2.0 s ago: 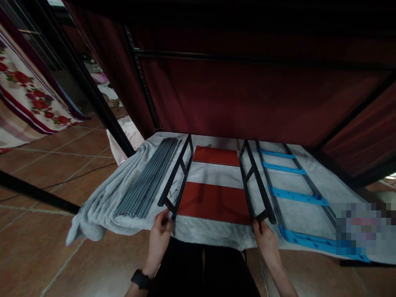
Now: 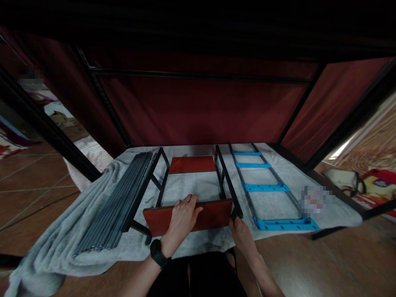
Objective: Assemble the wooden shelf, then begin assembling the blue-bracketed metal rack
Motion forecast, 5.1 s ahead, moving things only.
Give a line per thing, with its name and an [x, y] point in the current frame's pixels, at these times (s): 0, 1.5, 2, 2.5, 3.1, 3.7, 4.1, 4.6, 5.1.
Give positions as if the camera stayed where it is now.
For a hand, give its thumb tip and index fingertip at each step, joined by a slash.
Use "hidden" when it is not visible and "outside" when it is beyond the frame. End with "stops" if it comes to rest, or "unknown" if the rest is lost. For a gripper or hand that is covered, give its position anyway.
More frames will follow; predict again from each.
large red-brown wooden board: [188, 218] [182, 222] stops
left hand: [199, 207]/[198, 205] [231, 213]/[241, 207] [232, 212]/[240, 204] stops

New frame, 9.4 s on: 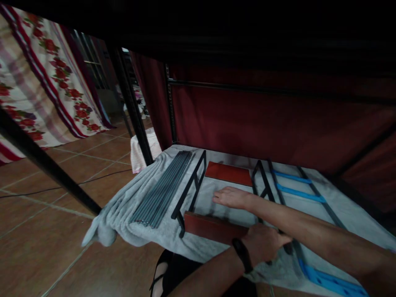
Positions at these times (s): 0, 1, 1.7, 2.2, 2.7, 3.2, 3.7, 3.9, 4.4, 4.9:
black metal side frame: [267, 198] [278, 204] stops
left hand: [280, 248]/[289, 243] [272, 239]/[283, 223] [273, 238]/[283, 222] [275, 238]/[276, 234] [278, 239]/[279, 237] [276, 238]/[277, 236] [282, 249]/[292, 229] [296, 261]/[294, 232] [298, 256]/[294, 231] [297, 258]/[291, 227]
right hand: [220, 200]/[218, 205] [306, 241]/[300, 241] [302, 238]/[296, 240] [296, 238]/[293, 243] [293, 238]/[292, 246] [291, 235]/[293, 249] [296, 237]/[289, 247] [296, 237]/[290, 249] [296, 241]/[288, 237] [294, 237]/[292, 251]

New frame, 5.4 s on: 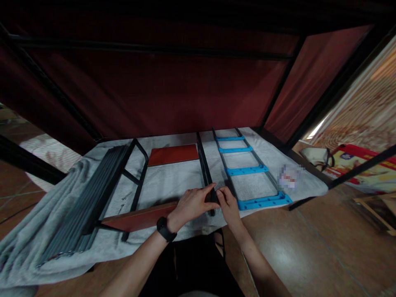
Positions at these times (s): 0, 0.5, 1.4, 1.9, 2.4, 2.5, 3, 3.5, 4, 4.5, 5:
left hand: [218, 207]/[216, 185] [211, 203]/[217, 186] [217, 207]/[218, 188] stops

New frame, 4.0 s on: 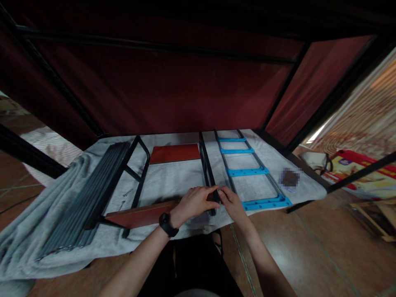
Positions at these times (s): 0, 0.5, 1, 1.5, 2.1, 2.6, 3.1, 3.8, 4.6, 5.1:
right hand: [220, 193]/[218, 196] [220, 193]/[218, 197] [220, 192]/[217, 196] [219, 193]/[217, 195] [220, 193]/[217, 196] [221, 195]/[218, 195] [222, 195]/[218, 194] [217, 207]/[213, 207] stops

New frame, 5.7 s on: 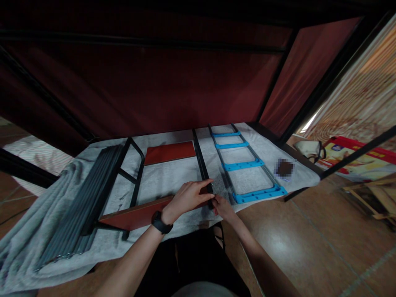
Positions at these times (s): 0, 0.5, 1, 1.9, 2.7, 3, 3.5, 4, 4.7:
large red-brown wooden board: [153, 213] [154, 213] [155, 213] [168, 214] [164, 213] [158, 217] [155, 219] [149, 222] [147, 224]
black metal side frame: [120, 184] [120, 184] [120, 184] [120, 184] [122, 187] [123, 188] [123, 191] [129, 190] [131, 190]
left hand: [213, 196]/[214, 181] [213, 196]/[215, 182] [214, 200]/[216, 184] [60, 228]/[64, 213] [105, 230]/[103, 214] [100, 237]/[95, 219] [94, 243]/[95, 229] [116, 241]/[126, 235] [122, 237]/[128, 231]

